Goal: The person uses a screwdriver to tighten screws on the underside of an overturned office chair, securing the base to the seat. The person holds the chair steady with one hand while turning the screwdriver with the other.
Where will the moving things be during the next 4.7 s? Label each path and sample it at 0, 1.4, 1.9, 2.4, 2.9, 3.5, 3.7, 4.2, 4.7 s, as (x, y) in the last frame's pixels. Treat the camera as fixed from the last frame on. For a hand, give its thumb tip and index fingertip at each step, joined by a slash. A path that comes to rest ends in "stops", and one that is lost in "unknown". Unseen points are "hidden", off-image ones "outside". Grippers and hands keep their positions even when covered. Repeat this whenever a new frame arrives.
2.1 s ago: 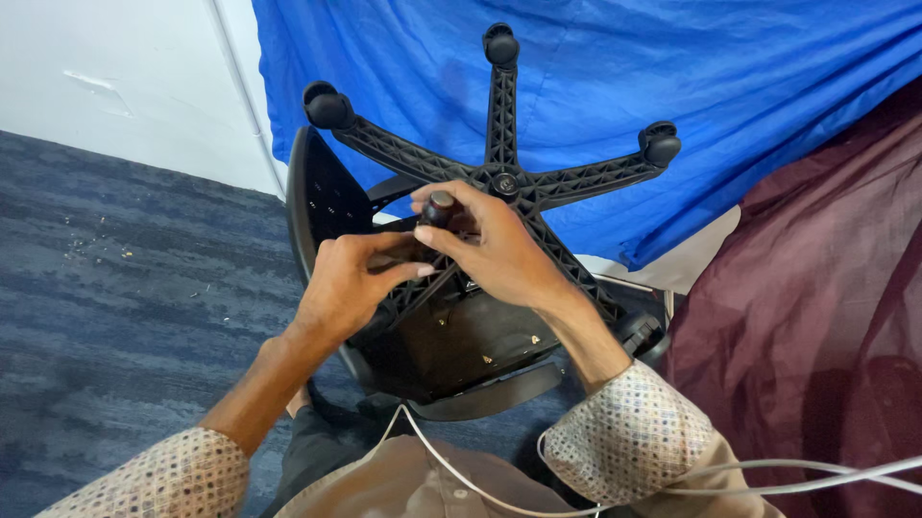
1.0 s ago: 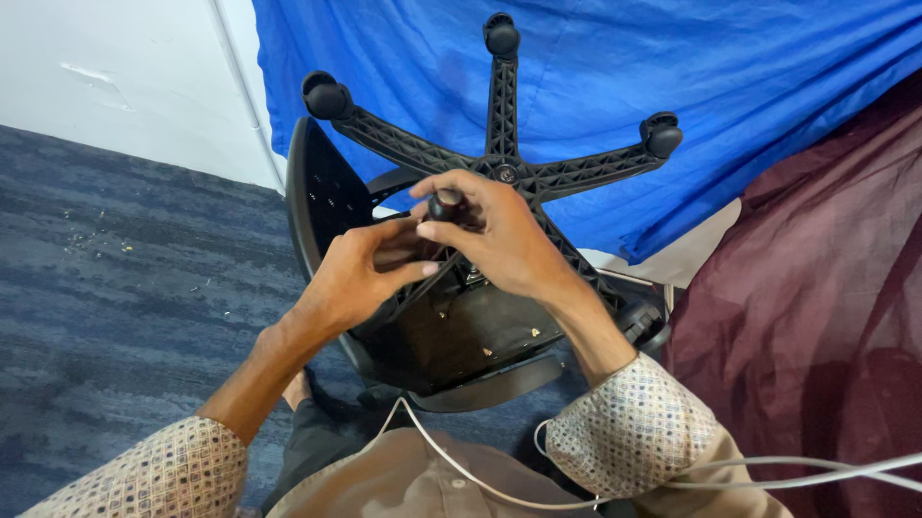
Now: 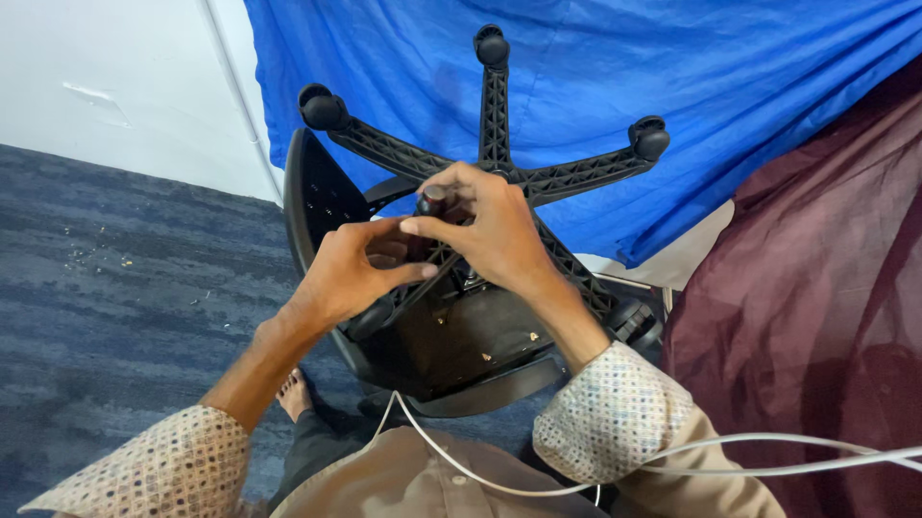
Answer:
left hand: (426, 273)/(414, 232) (428, 275)/(413, 238) (431, 267)/(411, 241) (431, 267)/(417, 241) (430, 271)/(409, 244) (426, 265)/(408, 243) (423, 263)/(422, 237) (432, 249)/(415, 226) (434, 265)/(414, 236)
right hand: (407, 221)/(424, 194) (404, 228)/(427, 200) (412, 223)/(448, 202) (407, 223)/(441, 202) (410, 222)/(447, 205) (404, 216)/(441, 197) (411, 226)/(412, 189) (410, 209)/(425, 179) (419, 207)/(447, 192)

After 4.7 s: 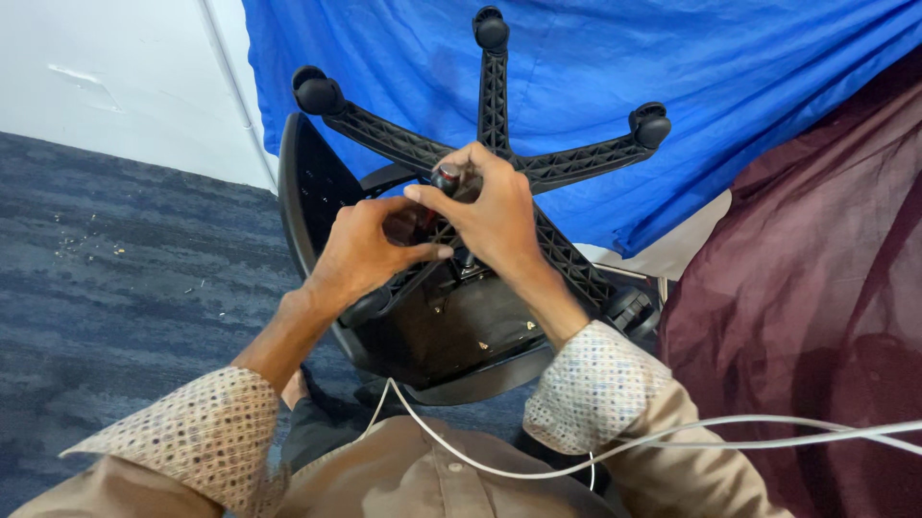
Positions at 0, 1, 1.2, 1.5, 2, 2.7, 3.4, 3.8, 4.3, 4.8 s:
left hand: (436, 253)/(416, 225) (435, 250)/(417, 226) (429, 241)/(423, 220) (437, 253)/(417, 230) (434, 257)/(417, 226) (433, 242)/(417, 224) (435, 260)/(421, 224) (432, 244)/(427, 210) (430, 247)/(432, 224) (431, 248)/(436, 227)
right hand: (422, 195)/(450, 181) (422, 196)/(455, 186) (426, 197)/(431, 166) (421, 203)/(445, 191) (424, 195)/(442, 182) (412, 200)/(416, 157) (424, 198)/(433, 175) (431, 198)/(430, 168) (420, 199)/(420, 165) (420, 202)/(415, 172)

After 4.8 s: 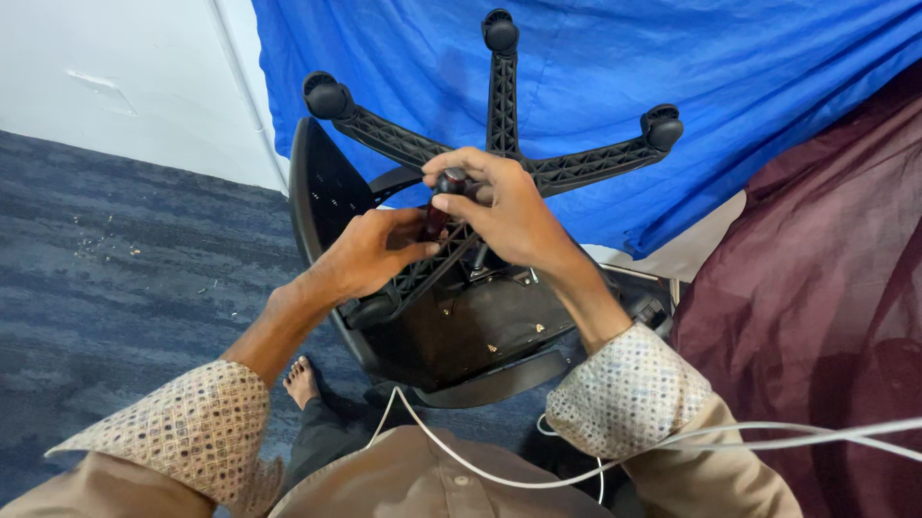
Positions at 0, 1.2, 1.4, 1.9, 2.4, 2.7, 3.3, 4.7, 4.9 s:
left hand: (442, 248)/(447, 227) (437, 242)/(428, 223) (453, 233)/(432, 224) (443, 240)/(431, 226) (444, 240)/(428, 229) (446, 246)/(432, 221) (445, 241)/(426, 226) (442, 253)/(430, 233) (443, 250)/(426, 239)
right hand: (432, 202)/(427, 172) (439, 190)/(460, 165) (430, 192)/(445, 157) (431, 188)/(448, 166) (443, 190)/(465, 170) (440, 191)/(454, 165) (427, 194)/(446, 169) (432, 196)/(454, 172) (429, 192)/(448, 176)

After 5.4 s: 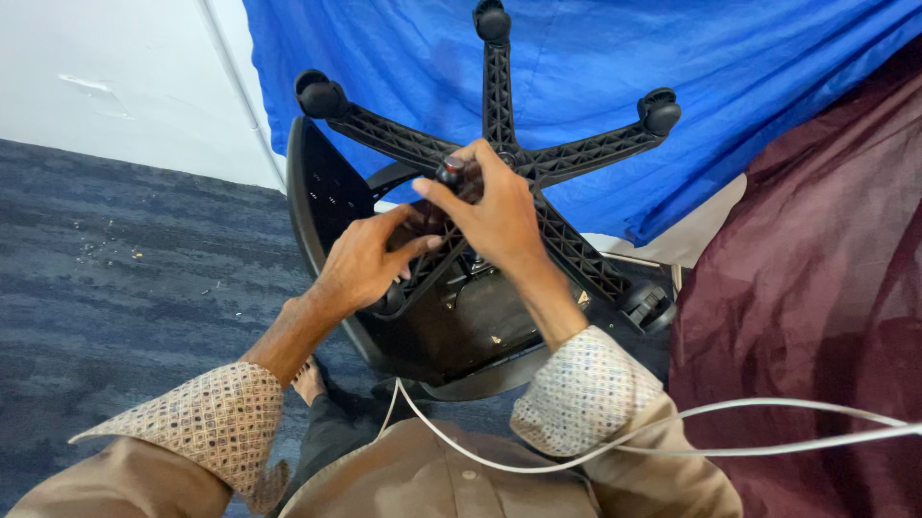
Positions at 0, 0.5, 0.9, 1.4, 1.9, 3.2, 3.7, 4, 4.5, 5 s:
right hand: (423, 189)/(454, 169) (427, 198)/(460, 175) (430, 192)/(462, 171) (431, 194)/(467, 176) (427, 192)/(455, 171) (444, 193)/(445, 156) (434, 195)/(430, 158) (430, 195)/(455, 183) (425, 187)/(448, 163) (427, 185)/(432, 151)

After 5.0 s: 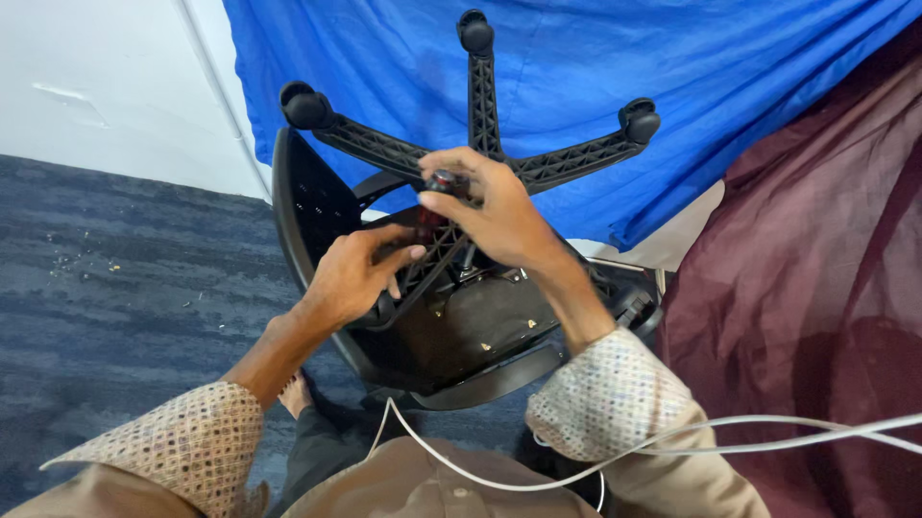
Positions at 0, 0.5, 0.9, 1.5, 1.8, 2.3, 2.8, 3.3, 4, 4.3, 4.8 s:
left hand: (422, 253)/(416, 243) (428, 254)/(422, 248) (429, 251)/(421, 243) (437, 240)/(417, 224) (431, 252)/(424, 234) (435, 250)/(422, 234) (433, 252)/(423, 233) (432, 258)/(413, 233) (427, 251)/(421, 242) (434, 263)/(415, 232) (428, 254)/(412, 228)
right hand: (415, 196)/(419, 162) (425, 201)/(426, 173) (421, 199)/(428, 171) (423, 191)/(430, 159) (425, 201)/(442, 172) (418, 208)/(439, 181) (418, 206)/(442, 190) (419, 204)/(449, 186) (415, 204)/(436, 184) (415, 207)/(443, 188) (413, 207)/(438, 177)

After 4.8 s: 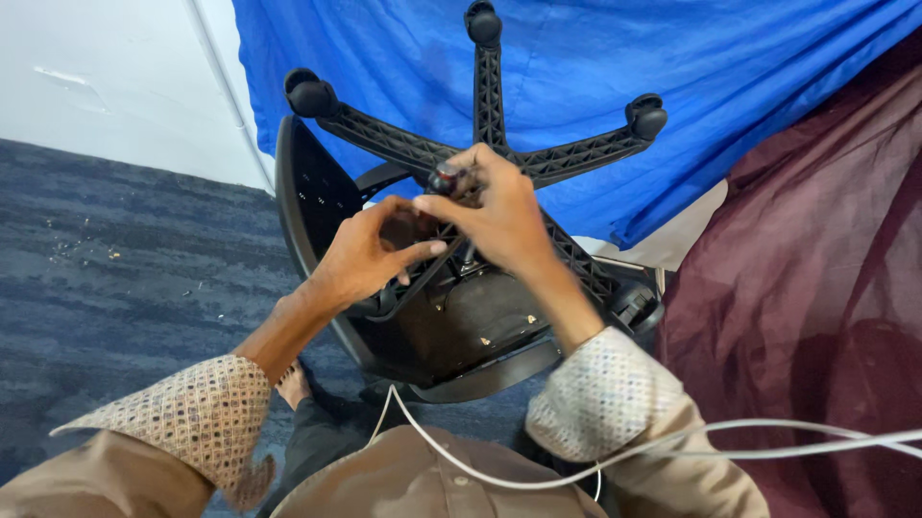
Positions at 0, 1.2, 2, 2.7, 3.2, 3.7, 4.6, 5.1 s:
right hand: (419, 200)/(445, 170) (425, 204)/(455, 183) (427, 199)/(454, 176) (434, 185)/(446, 157) (436, 190)/(440, 161) (437, 194)/(437, 163) (429, 194)/(433, 159) (440, 191)/(442, 161)

